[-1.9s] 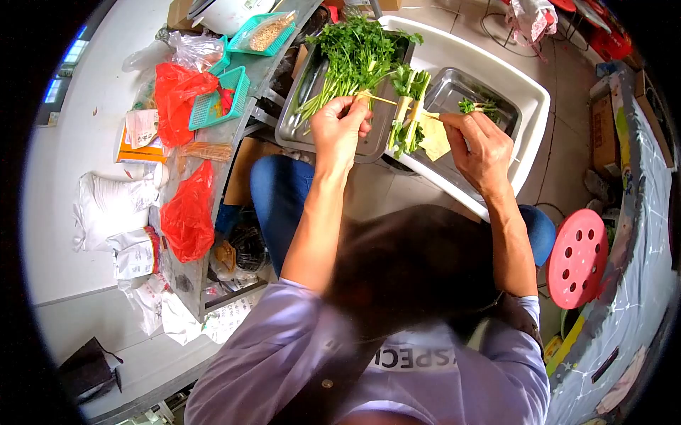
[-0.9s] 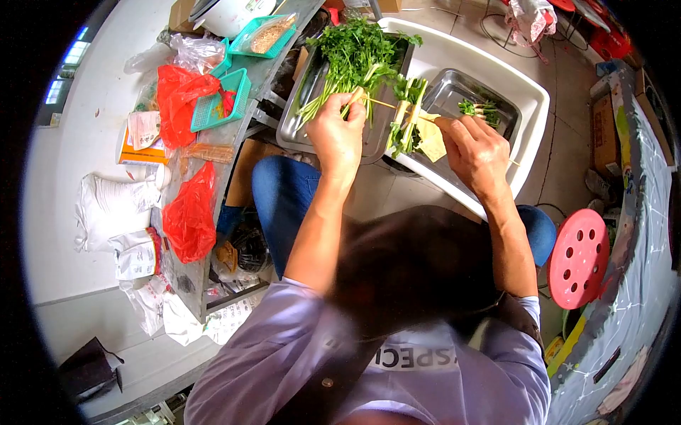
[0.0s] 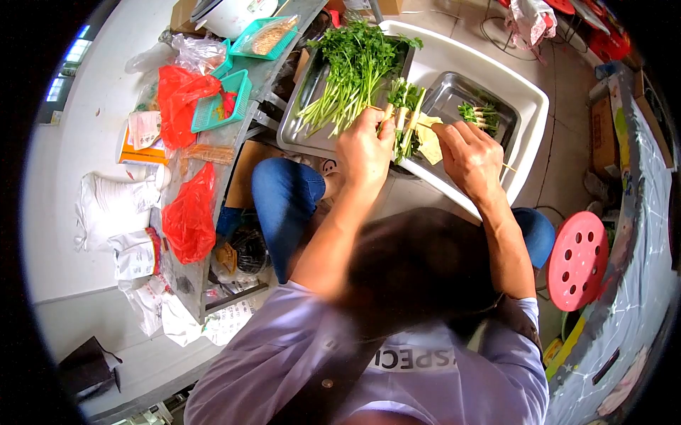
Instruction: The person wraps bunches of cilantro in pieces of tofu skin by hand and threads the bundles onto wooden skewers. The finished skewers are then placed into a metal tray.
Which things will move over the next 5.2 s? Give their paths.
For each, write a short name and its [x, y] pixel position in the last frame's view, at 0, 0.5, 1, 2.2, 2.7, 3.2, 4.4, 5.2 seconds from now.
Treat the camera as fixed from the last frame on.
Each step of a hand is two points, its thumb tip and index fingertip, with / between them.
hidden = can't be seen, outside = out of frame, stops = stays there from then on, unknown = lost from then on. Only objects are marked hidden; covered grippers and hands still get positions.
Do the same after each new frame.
wooden skewer with cilantro rolls: [426, 125] [491, 114] [481, 126] stops
cilantro bundle wrapped in tofu skin: [388, 112] [466, 106] [472, 114] [477, 110] stops
small bunch of cilantro: hidden hidden [360, 89] [383, 85] [409, 114] stops
left hand: [390, 121]/[380, 119] [348, 115]/[347, 107] [366, 95]/[357, 94] [394, 118]/[400, 117] [410, 126]/[421, 126] [399, 127]/[410, 125] [402, 123]/[413, 122] [411, 125]/[418, 123]
right hand: [444, 138]/[441, 130] [501, 126]/[499, 123] [485, 132]/[487, 128] [434, 132]/[429, 115] [430, 152]/[421, 133] [412, 164]/[401, 150] [423, 155]/[418, 138] [418, 140]/[428, 135]

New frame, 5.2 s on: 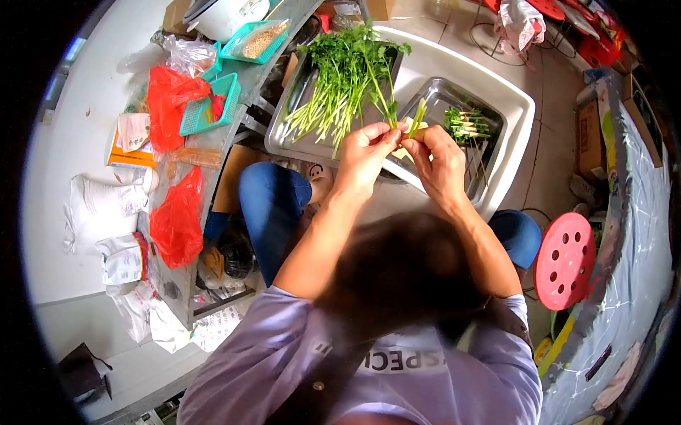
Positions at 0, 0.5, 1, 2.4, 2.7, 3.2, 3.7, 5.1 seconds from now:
small bunch of cilantro: [393, 119] [410, 117] [424, 134] [410, 148] [411, 145] [382, 142] [383, 143] [389, 138]
left hand: [399, 130]/[405, 127] [408, 141]/[412, 142] [412, 157]/[415, 163] [402, 151]/[413, 151] [405, 144]/[414, 148] [382, 139]/[391, 145] [383, 141]/[393, 147] [385, 134]/[397, 136]
right hand: [405, 144]/[415, 140] [410, 150]/[419, 149] [448, 131]/[445, 117] [419, 144]/[414, 147] [415, 142]/[414, 149] [439, 143]/[439, 136] [429, 143]/[430, 146] [424, 138]/[423, 114]

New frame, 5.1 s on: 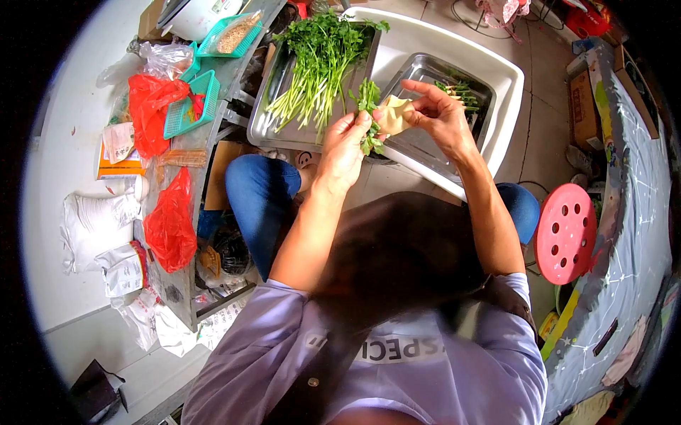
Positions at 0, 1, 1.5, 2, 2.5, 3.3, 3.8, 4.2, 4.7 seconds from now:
left hand: [364, 112]/[378, 114] [376, 114]/[390, 116] [365, 112]/[381, 113] [354, 106]/[368, 107] [362, 107]/[376, 106] [360, 107]/[372, 106] [370, 110]/[385, 110] [360, 107]/[373, 104] [368, 109]/[375, 100]
right hand: [406, 113]/[403, 89] [401, 115]/[410, 96] [391, 126]/[395, 91] [401, 118]/[396, 122] [400, 119]/[403, 125] [397, 119]/[401, 123] [400, 121]/[404, 114] [409, 109]/[402, 109] [409, 109]/[404, 97]

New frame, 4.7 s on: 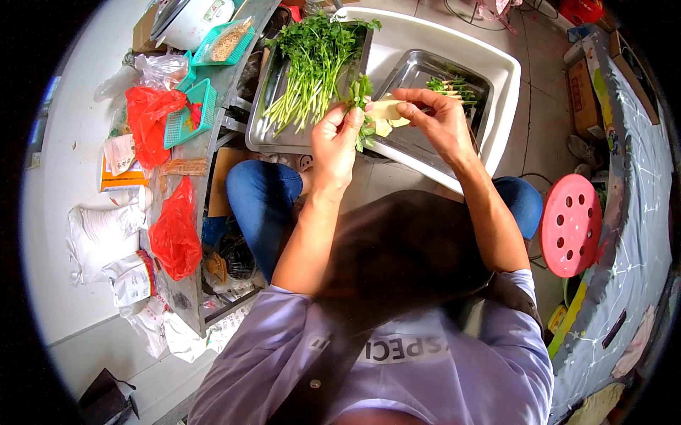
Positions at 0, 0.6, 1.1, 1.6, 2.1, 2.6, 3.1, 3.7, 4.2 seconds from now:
small bunch of cilantro: [361, 112] [365, 116] [368, 121] [365, 119] [367, 119] [376, 121] [375, 123] [385, 120] [381, 120]
piece of tofu skin: [384, 112] [395, 116] [388, 121] [391, 120] [392, 117] [392, 121] [392, 130] [383, 117] [387, 117]
left hand: [360, 109]/[367, 100] [356, 114]/[374, 113] [365, 117]/[377, 119] [362, 115]/[377, 116] [365, 113]/[376, 114] [374, 117]/[385, 119] [370, 118]/[381, 116] [383, 118]/[386, 114] [370, 114]/[378, 115]
right hand: [402, 107]/[397, 95] [403, 107]/[401, 115] [400, 112]/[404, 121] [405, 101]/[403, 116] [406, 102]/[404, 111] [392, 124]/[391, 121] [395, 124]/[394, 125] [392, 113]/[395, 117] [391, 120]/[393, 120]

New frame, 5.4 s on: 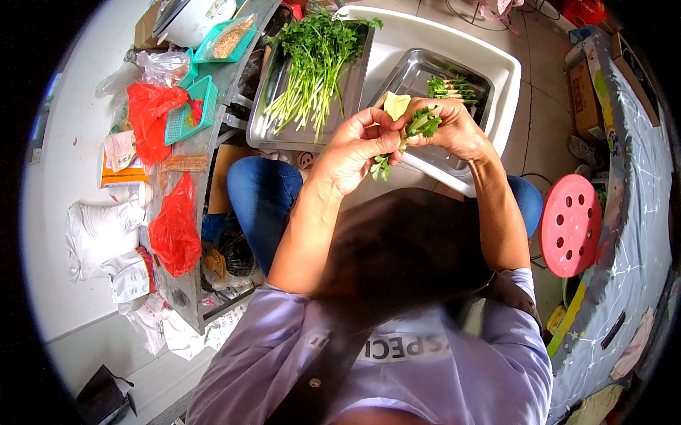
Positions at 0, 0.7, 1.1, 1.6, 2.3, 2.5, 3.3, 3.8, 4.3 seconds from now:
small bunch of cilantro: [402, 136] [393, 115] [398, 120] [403, 118] [407, 120] [406, 112] [414, 124] [402, 116] [386, 114]
piece of tofu skin: [402, 137] [392, 114] [400, 120] [406, 118] [406, 125] [406, 114] [410, 130] [400, 121] [386, 116]
left hand: [397, 135]/[394, 127] [389, 116]/[389, 114] [388, 123]/[395, 125] [396, 126]/[402, 126] [394, 129]/[407, 140] [402, 125]/[403, 121] [396, 134]/[410, 145] [401, 126]/[400, 121] [383, 119]/[385, 122]
right hand: [407, 143]/[400, 127] [400, 112]/[406, 115] [406, 118]/[407, 119] [409, 116]/[405, 111] [411, 121]/[406, 119] [409, 113]/[410, 112] [414, 130]/[406, 114] [401, 117]/[406, 114] [461, 110]/[463, 108]

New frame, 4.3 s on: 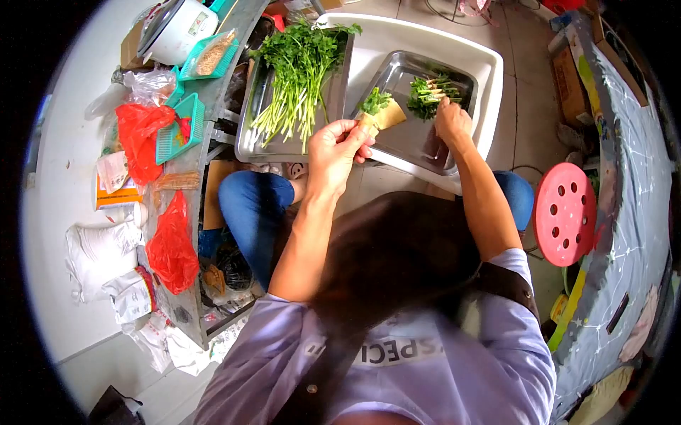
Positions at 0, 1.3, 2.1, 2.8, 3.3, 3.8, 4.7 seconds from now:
wooden skewer with cilantro rolls: [439, 96] [356, 107] [354, 112] [369, 106] [443, 91] [417, 90] [404, 79]
cilantro bundle wrapped in tofu skin: [430, 84] [327, 108] [326, 112] [343, 97] [434, 84] [418, 87] [415, 82]
small bunch of cilantro: [368, 120] [297, 104] [302, 106] [333, 96] [426, 83] [413, 88] [409, 79]
piece of tofu skin: [368, 122] [299, 103] [303, 106] [333, 96] [431, 79] hidden hidden
single cilantro sprig: hidden hidden hidden hidden hidden [274, 105] [346, 83]
left hand: [366, 126]/[368, 129] [299, 106]/[303, 107] [304, 112]/[305, 112] [325, 112]/[317, 108] [327, 124]/[325, 119] [283, 115]/[275, 111] [342, 122]/[342, 113]
right hand: [445, 109]/[447, 107] [393, 112]/[382, 107] [385, 119]/[377, 114] [399, 107]/[394, 103] [446, 105]/[450, 98] [418, 102]/[420, 87] [374, 106]/[366, 104]

